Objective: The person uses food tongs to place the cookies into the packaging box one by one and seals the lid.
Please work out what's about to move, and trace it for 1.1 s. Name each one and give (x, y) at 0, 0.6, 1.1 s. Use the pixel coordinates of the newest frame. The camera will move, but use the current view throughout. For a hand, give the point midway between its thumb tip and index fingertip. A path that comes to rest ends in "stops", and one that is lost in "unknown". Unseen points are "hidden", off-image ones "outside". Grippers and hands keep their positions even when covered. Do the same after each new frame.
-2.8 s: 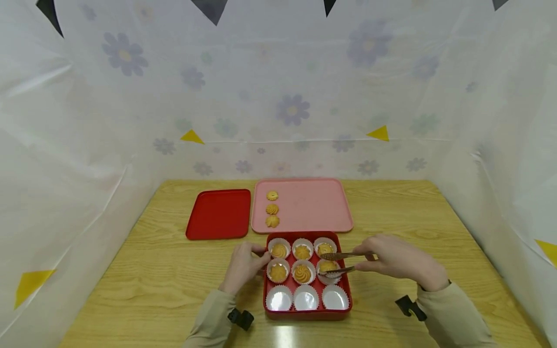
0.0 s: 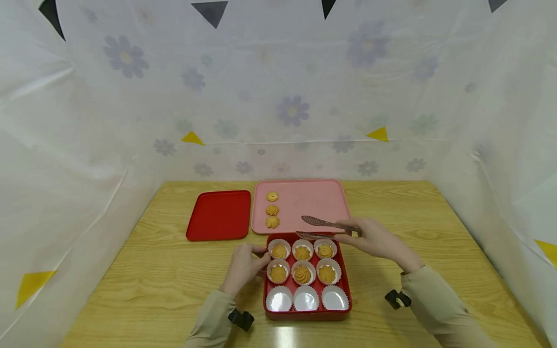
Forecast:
metal food tongs: (327, 230) (306, 213) (294, 214)
right hand: (335, 235) (317, 221) (301, 218)

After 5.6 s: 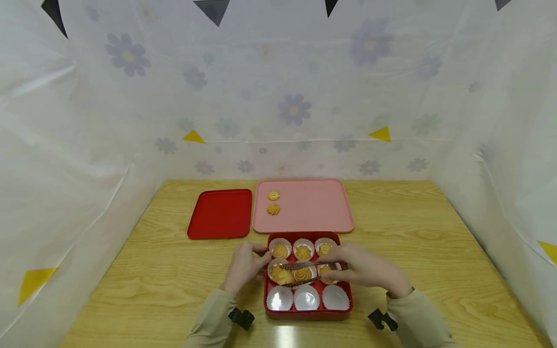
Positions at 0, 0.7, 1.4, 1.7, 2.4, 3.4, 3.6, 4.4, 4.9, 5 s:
metal food tongs: (312, 272) (303, 285) (302, 287) (302, 287) (305, 284) (316, 254) (317, 248) (313, 227) (304, 213) (302, 212)
golden swirl cookie: (285, 276) (281, 293) (280, 297) stops
right hand: (320, 274) (313, 286) (313, 291) (312, 288) (314, 285) (326, 259) (326, 252) (320, 234) (311, 221) (309, 219)

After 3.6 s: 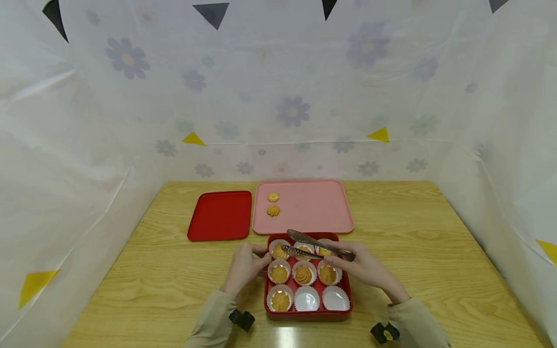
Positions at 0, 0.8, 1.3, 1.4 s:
metal food tongs: (317, 248) (312, 228) (304, 214) (302, 213)
right hand: (326, 253) (319, 234) (310, 221) (309, 220)

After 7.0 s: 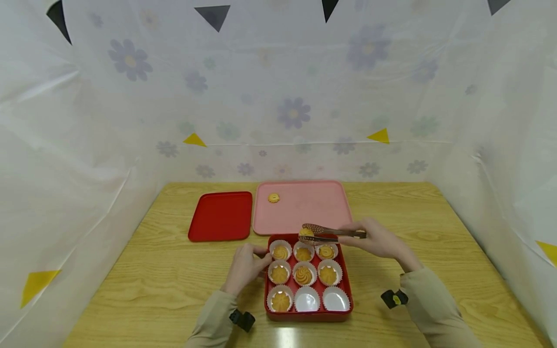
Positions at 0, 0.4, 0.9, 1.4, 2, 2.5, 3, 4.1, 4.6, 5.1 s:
metal food tongs: (332, 234) (336, 248) (335, 264) (333, 276) (332, 286) (331, 287) (331, 287) (326, 258) (320, 234) (313, 217)
golden swirl cookie: (306, 233) (308, 250) (307, 268) (307, 283) (308, 295) (308, 296) (306, 302) stops
right hand: (339, 238) (343, 251) (343, 267) (343, 277) (340, 284) (340, 286) (340, 286) (336, 260) (329, 238) (320, 222)

